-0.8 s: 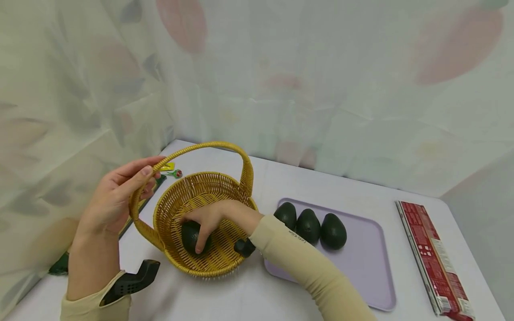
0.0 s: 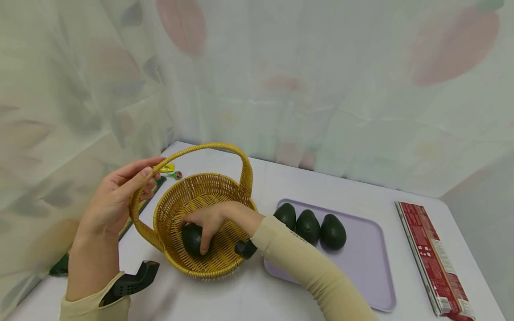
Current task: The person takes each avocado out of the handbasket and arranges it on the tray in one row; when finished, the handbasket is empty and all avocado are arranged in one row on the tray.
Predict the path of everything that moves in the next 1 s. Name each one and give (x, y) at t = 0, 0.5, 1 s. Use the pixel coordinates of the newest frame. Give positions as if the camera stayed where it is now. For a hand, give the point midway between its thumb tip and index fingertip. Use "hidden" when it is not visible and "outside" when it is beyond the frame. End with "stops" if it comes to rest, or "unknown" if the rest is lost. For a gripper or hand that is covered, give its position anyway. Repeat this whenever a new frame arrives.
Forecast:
dark green avocado: (196, 240) (201, 232) (231, 224)
right hand: (182, 242) (187, 234) (218, 224)

